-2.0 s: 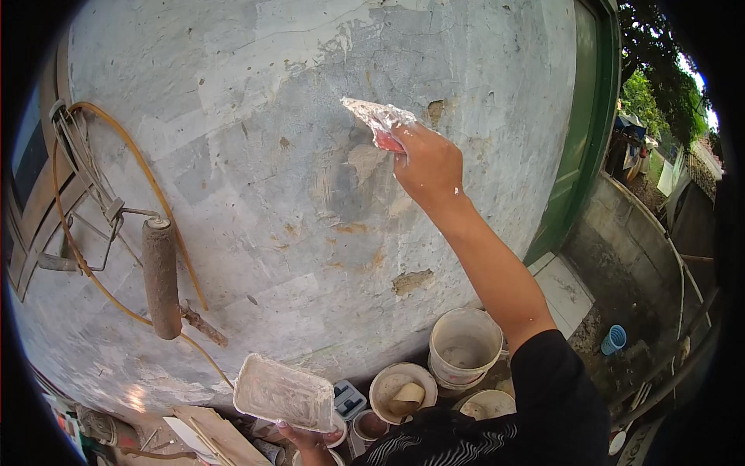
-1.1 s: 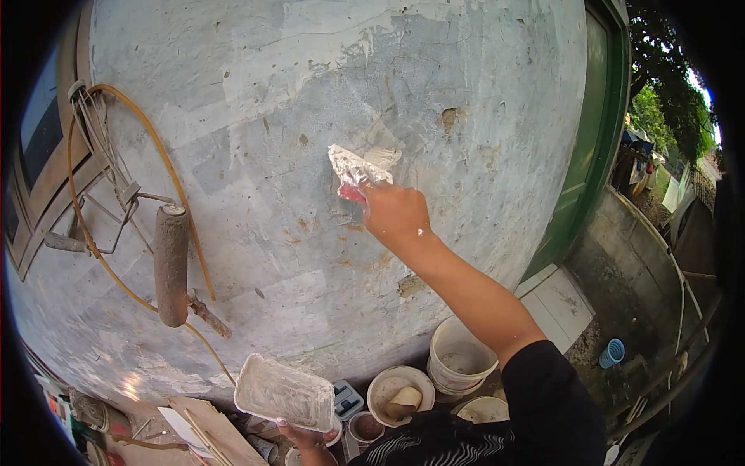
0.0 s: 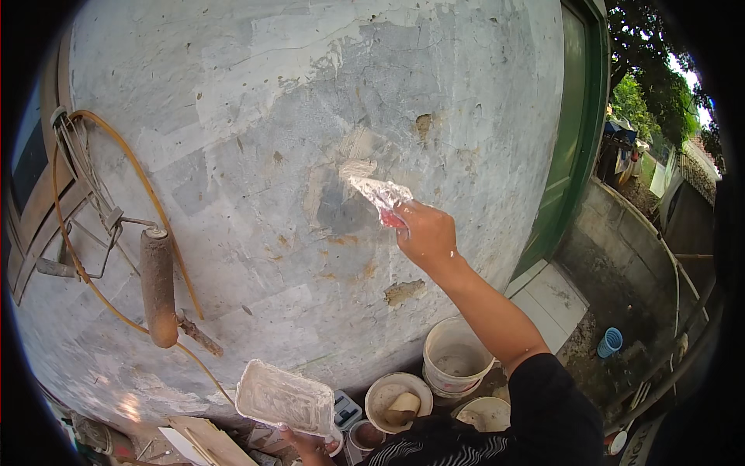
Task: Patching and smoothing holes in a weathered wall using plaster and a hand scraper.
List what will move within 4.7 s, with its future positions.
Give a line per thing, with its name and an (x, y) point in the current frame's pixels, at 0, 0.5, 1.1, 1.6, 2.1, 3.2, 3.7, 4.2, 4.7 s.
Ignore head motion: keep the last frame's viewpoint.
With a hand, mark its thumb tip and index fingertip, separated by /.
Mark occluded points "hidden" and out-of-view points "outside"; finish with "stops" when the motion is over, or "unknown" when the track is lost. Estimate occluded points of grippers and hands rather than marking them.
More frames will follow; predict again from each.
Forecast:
red-handled plaster scraper: (383, 197) (365, 257) (393, 184) (411, 148) (395, 220) (353, 203) (369, 192) (359, 203) (344, 193)
rectangular plastic plaster tub: (285, 398) (283, 398) (280, 402) (286, 396) (286, 394) (276, 409) stops
left hand: (278, 426)/(280, 397) (277, 424)/(279, 396) (272, 427)/(278, 405) (277, 425)/(281, 398) (277, 423)/(279, 394) (269, 437)/(275, 411) (268, 437)/(273, 410) stops
right hand: (404, 226)/(396, 212) (390, 270)/(382, 260) (413, 209)/(406, 200) (428, 181)/(420, 165) (418, 234)/(407, 223) (376, 232)/(366, 217) (387, 227)/(379, 213) (381, 232)/(371, 217) (364, 228)/(355, 213)

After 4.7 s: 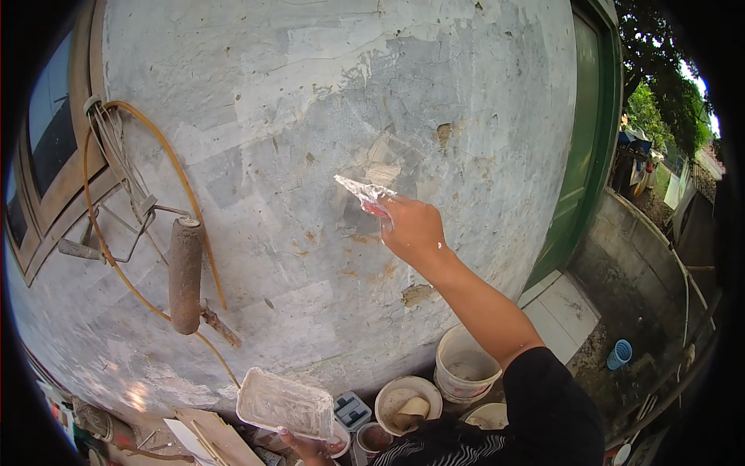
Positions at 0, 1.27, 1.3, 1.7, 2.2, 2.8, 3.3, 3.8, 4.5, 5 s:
red-handled plaster scraper: (368, 195) (387, 229) (398, 212) (359, 241) (406, 190) (430, 204) (473, 233) (498, 187) (476, 197) (482, 195)
rectangular plastic plaster tub: (285, 404) (284, 399) (285, 399) (299, 383) (317, 359) (333, 340) (349, 330) (344, 327) (354, 319) (358, 318)
left hand: (276, 429)/(281, 406) (276, 418)/(284, 398) (276, 419)/(285, 398) (289, 404)/(296, 386) (307, 379)/(308, 359) (329, 360)/(325, 339) (344, 348)/(340, 330) (336, 347)/(331, 324) (342, 337)/(343, 316) unknown
right hand: (386, 227)/(377, 213) (406, 260)/(395, 246) (413, 241)/(403, 226) (383, 262)/(372, 250) (424, 223)/(416, 208) (445, 233)/(441, 217) (477, 235)/(474, 229) (506, 193)/(513, 176) (488, 201)/(492, 187) (493, 204)/(499, 185)

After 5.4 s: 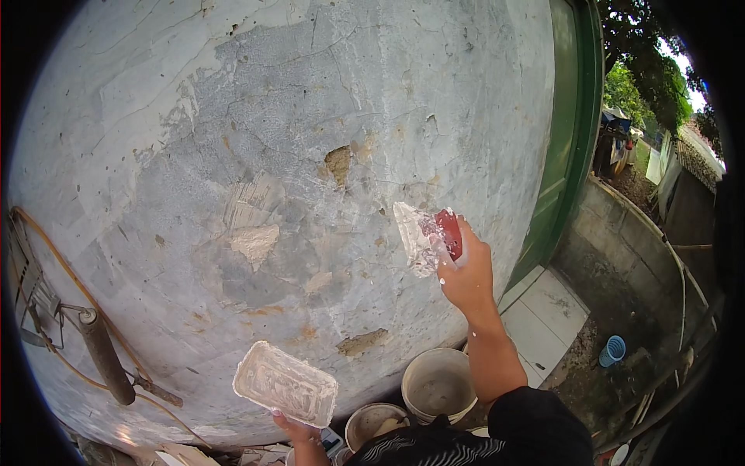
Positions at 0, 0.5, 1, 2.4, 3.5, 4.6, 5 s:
red-handled plaster scraper: (427, 236) (427, 234) (450, 220) (437, 245) (448, 249) (440, 246) (440, 250)
right hand: (433, 245)/(444, 218) (431, 245)/(442, 215) (451, 228)/(461, 204) (451, 249)/(454, 226) (455, 254)/(465, 231) (451, 254)/(459, 228) (448, 259)/(458, 233)

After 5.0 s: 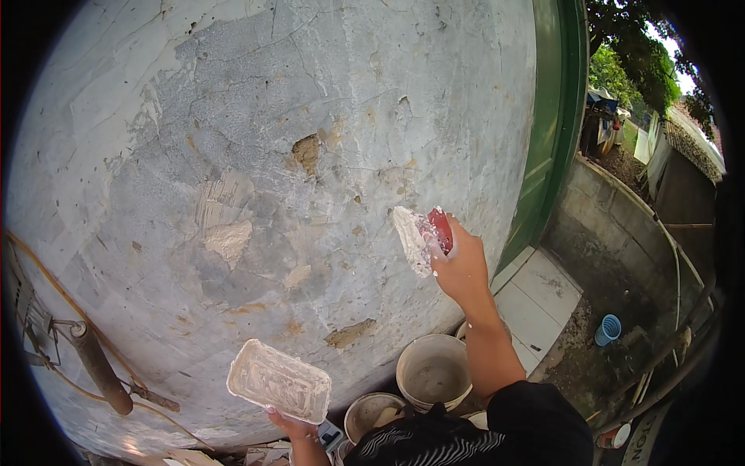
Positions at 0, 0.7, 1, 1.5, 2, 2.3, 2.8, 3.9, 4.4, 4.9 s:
red-handled plaster scraper: (423, 236) (427, 233) (420, 233) (420, 231) (427, 236) (435, 231) (448, 226) (454, 217) (445, 219) (444, 217)
right hand: (431, 245)/(441, 217) (428, 241)/(438, 214) (430, 239)/(441, 214) (431, 242)/(441, 215) (435, 240)/(444, 215) (444, 232)/(446, 213) (458, 226)/(458, 208) (455, 219)/(460, 200) (456, 223)/(454, 201) (454, 222)/(453, 200)

